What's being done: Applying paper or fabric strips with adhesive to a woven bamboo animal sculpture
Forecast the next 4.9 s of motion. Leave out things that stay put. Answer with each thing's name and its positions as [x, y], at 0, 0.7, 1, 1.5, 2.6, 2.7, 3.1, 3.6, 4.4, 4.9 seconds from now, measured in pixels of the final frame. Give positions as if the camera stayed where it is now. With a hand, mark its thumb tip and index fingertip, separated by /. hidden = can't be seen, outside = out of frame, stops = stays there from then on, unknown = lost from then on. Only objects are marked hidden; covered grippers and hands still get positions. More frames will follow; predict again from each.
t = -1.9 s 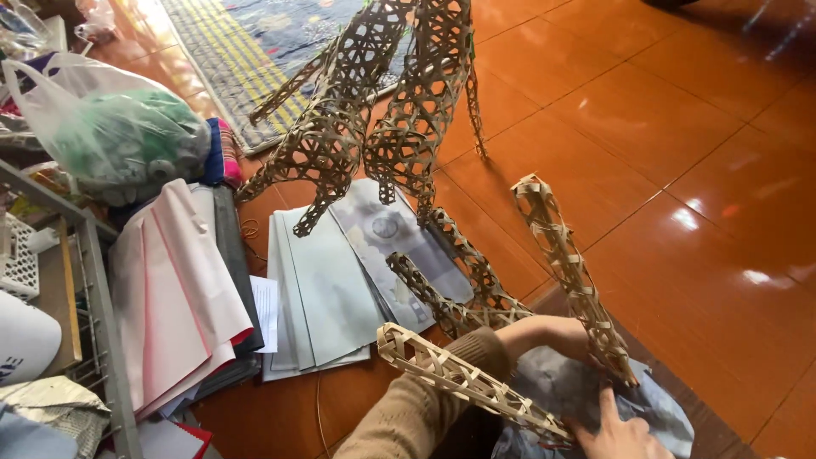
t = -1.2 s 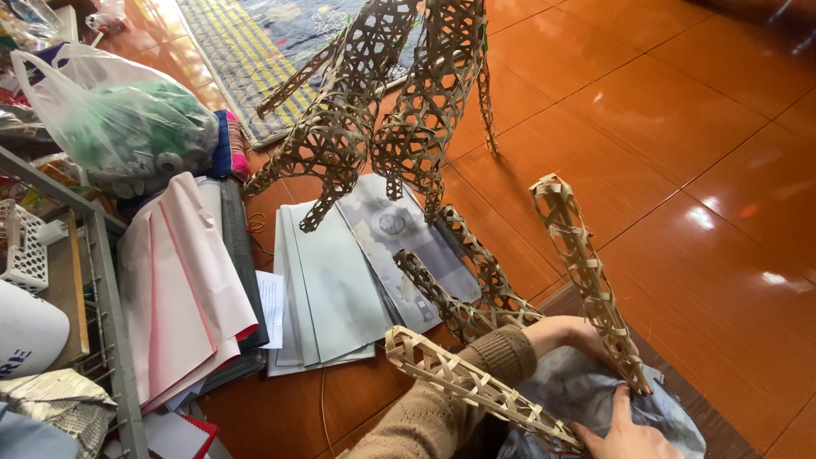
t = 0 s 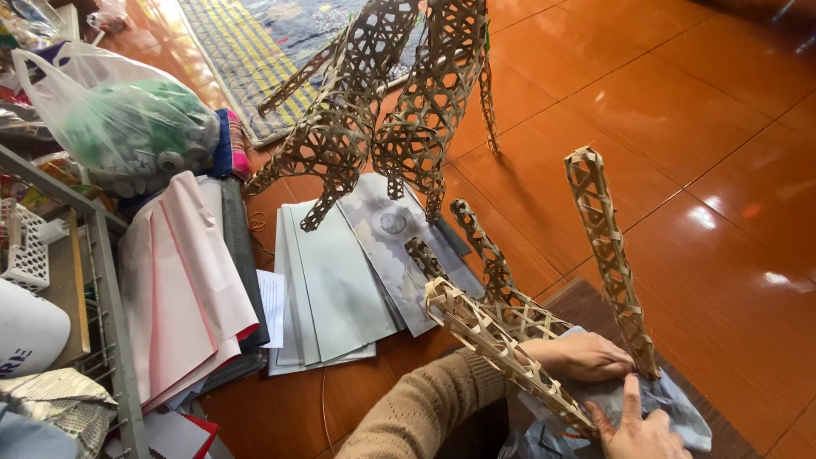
small woven bamboo animal frame: [558, 351] [556, 345] [554, 342] [553, 343] [559, 343] [555, 345] [550, 336] [537, 342] [546, 371] [561, 378]
gray-blue paper sheet: [618, 395] [619, 387] [615, 382] [621, 378] [618, 363] [621, 361] [613, 356] [604, 389] [592, 420] [589, 414]
left hand: [629, 371]/[626, 375] [623, 347]/[602, 355] [619, 333]/[597, 344] [591, 400]/[611, 371] outside [562, 455]/[562, 452] [580, 420]/[578, 416] [614, 386]/[626, 360] [624, 421]/[626, 412] [643, 426]/[652, 399]
right hand: [586, 404]/[637, 374] [591, 400]/[641, 364] [613, 412]/[651, 370] [635, 405]/[665, 368] [636, 389]/[669, 362] [634, 390]/[671, 363] [634, 390]/[673, 361] [601, 428]/[650, 398] [669, 429]/[680, 432] [628, 449]/[664, 420]

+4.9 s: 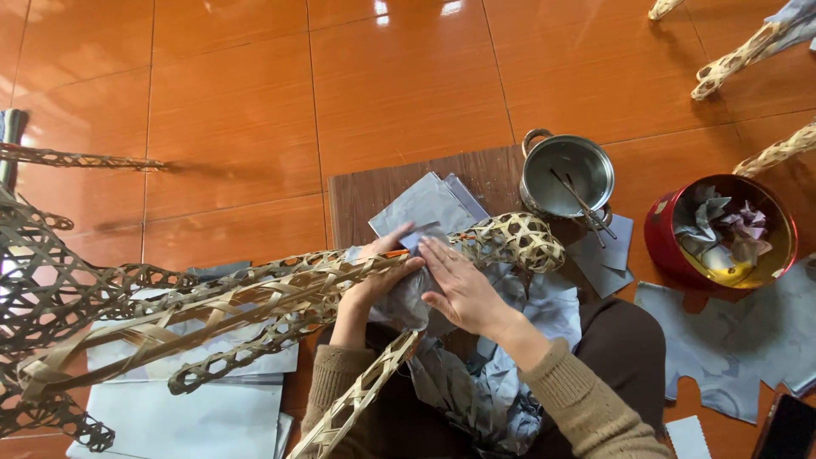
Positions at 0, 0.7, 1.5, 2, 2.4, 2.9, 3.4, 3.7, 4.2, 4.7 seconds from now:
small woven bamboo animal frame: [376, 280] [360, 271] [363, 309] [382, 259] [342, 191] [329, 178] [312, 148] stops
pair of glue applicator sticks: [583, 207] [583, 207] [583, 207] [583, 207] [583, 207] [583, 207] [583, 207] [582, 197] [550, 213] [514, 232]
gray-blue paper sheet: [411, 278] [399, 264] [353, 228] [303, 137] [191, 121] [265, 156] [257, 117] stops
gray-blue paper sheet: [421, 208] [421, 208] [421, 208] [421, 208] [421, 208] [421, 208] [421, 208] [421, 208] [454, 242] [453, 248]
left hand: [420, 262]/[412, 231] [408, 240]/[414, 224] [222, 385]/[270, 306] [204, 313]/[198, 268] [209, 242]/[182, 209] [284, 246]/[301, 242] [430, 291]/[432, 287] [440, 283]/[411, 282] [431, 297]/[423, 292] [439, 278]/[434, 274]
right hand: [419, 300]/[419, 247] [425, 252]/[420, 215] outside/[431, 443] outside/[488, 390] [528, 441]/[485, 370] [399, 274]/[396, 246] [438, 236]/[436, 225] [589, 229]/[599, 201] [585, 235]/[585, 228] [545, 278]/[533, 260]

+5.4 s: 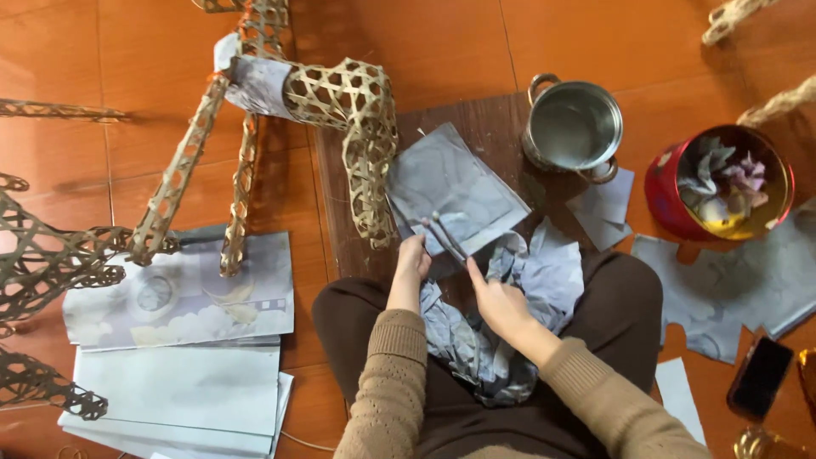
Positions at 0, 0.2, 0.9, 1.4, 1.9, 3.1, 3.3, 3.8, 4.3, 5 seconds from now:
pair of glue applicator sticks: [453, 247] [461, 269] [520, 198] [562, 148] [500, 178] [584, 154] [592, 149] [574, 157] stops
gray-blue paper sheet: [454, 191] [453, 190] [453, 194] [457, 192] [448, 188] [452, 192] [453, 188] [454, 186] [452, 189] [513, 226]
left hand: [429, 229]/[426, 230] [426, 229]/[426, 229] [431, 236]/[430, 239] [432, 232]/[428, 218] [430, 234]/[426, 232] [430, 229]/[420, 236] [432, 224]/[415, 234] [433, 226]/[431, 238] [435, 219]/[431, 218] [349, 172]/[347, 164]
right hand: [481, 290]/[468, 260] [493, 317]/[483, 288] [545, 265]/[541, 255] [572, 181]/[571, 177] [516, 225]/[505, 198] [594, 208]/[596, 196] [593, 187]/[601, 165] [447, 267]/[448, 231] [507, 177]/[507, 171] [573, 278]/[557, 267]

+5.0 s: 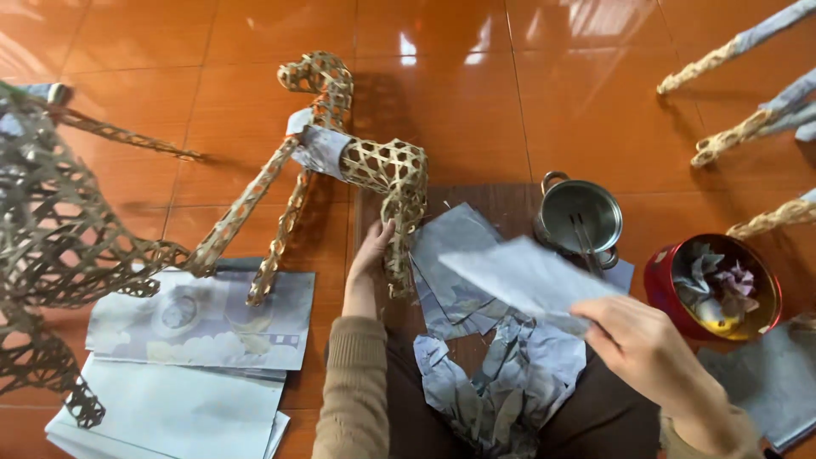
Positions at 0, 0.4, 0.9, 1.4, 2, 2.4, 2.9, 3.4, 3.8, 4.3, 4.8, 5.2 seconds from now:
small woven bamboo animal frame: [349, 158] [375, 206] [398, 213] stops
gray-blue paper sheet: [300, 124] [313, 184] [330, 188] [330, 188] [327, 186] [329, 183] [338, 180] stops
gray-blue paper sheet: [535, 280] [521, 350] [467, 293] [468, 284] [460, 276] [464, 246] [467, 256] [467, 270] [467, 276] [467, 275] [466, 271] [466, 260]
left hand: [396, 222]/[391, 217] [454, 276]/[454, 272] [429, 270]/[430, 272] [438, 260]/[437, 266] [438, 257]/[437, 259] [449, 257]/[448, 242] [483, 251]/[453, 238] [480, 259]/[471, 254] [475, 262]/[469, 255] [477, 261]/[471, 255] [473, 261]/[466, 255] [446, 268]/[481, 259]
right hand: [587, 324]/[574, 312] [533, 303]/[520, 297] [468, 218]/[479, 220] [475, 203]/[483, 203] [449, 240]/[485, 214] [451, 234]/[492, 216] [465, 263]/[479, 252] [453, 241]/[479, 217] [515, 257]/[499, 267] [515, 257]/[511, 259] [484, 258]/[487, 245] [461, 262]/[486, 241]

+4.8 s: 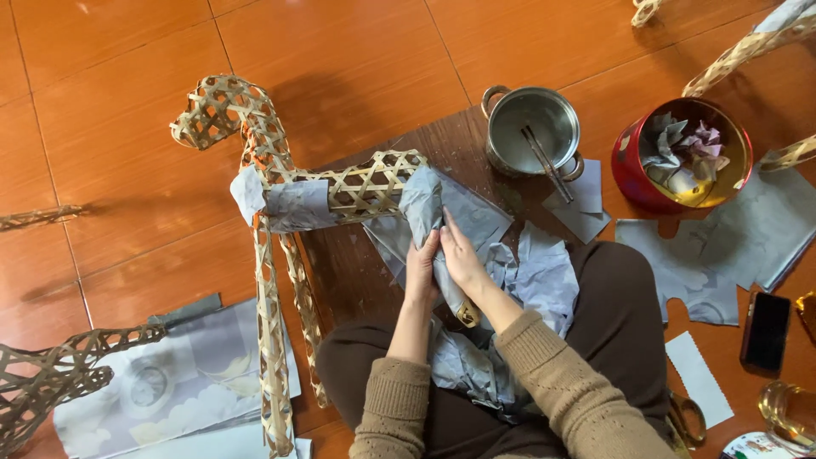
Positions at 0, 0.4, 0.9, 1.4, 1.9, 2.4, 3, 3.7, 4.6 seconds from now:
small woven bamboo animal frame: [334, 199] [333, 199] [330, 196] [320, 198] [235, 171] [287, 141] [255, 145] stops
pair of glue applicator sticks: [547, 163] [547, 163] [547, 163] [547, 163] [541, 148] [529, 170] [470, 214] [427, 253] [533, 164]
gray-blue paper sheet: [247, 194] [246, 194] [244, 192] [235, 195] [171, 172] [219, 104] [191, 105] stops
gray-blue paper sheet: [431, 232] [427, 222] [430, 232] [418, 230] [319, 189] [360, 195] [316, 208] stops
gray-blue paper sheet: [469, 217] [469, 217] [469, 217] [469, 217] [469, 217] [469, 217] [418, 231] [423, 223] [434, 218]
left hand: [434, 228]/[424, 221] [408, 245]/[441, 219] [404, 233]/[437, 229] [399, 236]/[440, 251] [303, 201]/[349, 209] [341, 199]/[365, 216] [424, 269]/[404, 275] [425, 259]/[422, 257] [415, 251]/[417, 254]
right hand: [443, 226]/[443, 207] [419, 244]/[439, 207] [440, 205]/[450, 176] [423, 162]/[434, 125] [561, 173]/[560, 161] [547, 194]/[545, 183] [520, 242]/[504, 224] [478, 280]/[457, 257] [554, 205]/[548, 198]

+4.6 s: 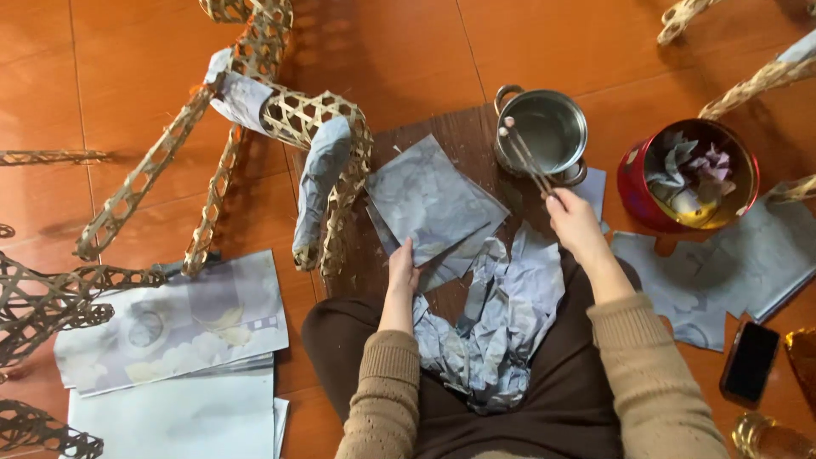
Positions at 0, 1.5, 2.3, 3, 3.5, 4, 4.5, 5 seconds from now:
small woven bamboo animal frame: [272, 111] [272, 111] [272, 111] [272, 111] [272, 111] [306, 107] [344, 101] [325, 141]
pair of glue applicator sticks: [529, 159] [432, 242] [444, 163] [550, 150] [556, 168] stops
gray-blue paper sheet: [219, 65] [219, 65] [219, 65] [219, 65] [219, 65] [234, 87] [253, 94] [234, 177]
gray-blue paper sheet: [320, 181] [320, 181] [320, 181] [320, 181] [320, 181] [379, 137] [435, 112] [439, 114]
gray-blue paper sheet: [428, 200] [421, 194] [414, 200] [418, 198] [349, 270] [531, 317] [573, 385] outside
left hand: [411, 235]/[413, 239] [430, 249]/[428, 248] [428, 248]/[426, 247] [429, 244]/[428, 244] [384, 238]/[379, 232] [389, 213]/[391, 206] [278, 197]/[249, 204] [383, 252]/[383, 250]
right hand: [545, 203]/[542, 196] [478, 271]/[455, 249] [462, 196]/[458, 191] [572, 187]/[574, 187] [428, 215]/[421, 212] [581, 283]/[575, 281] [622, 309]/[617, 297] [491, 300]/[478, 302]

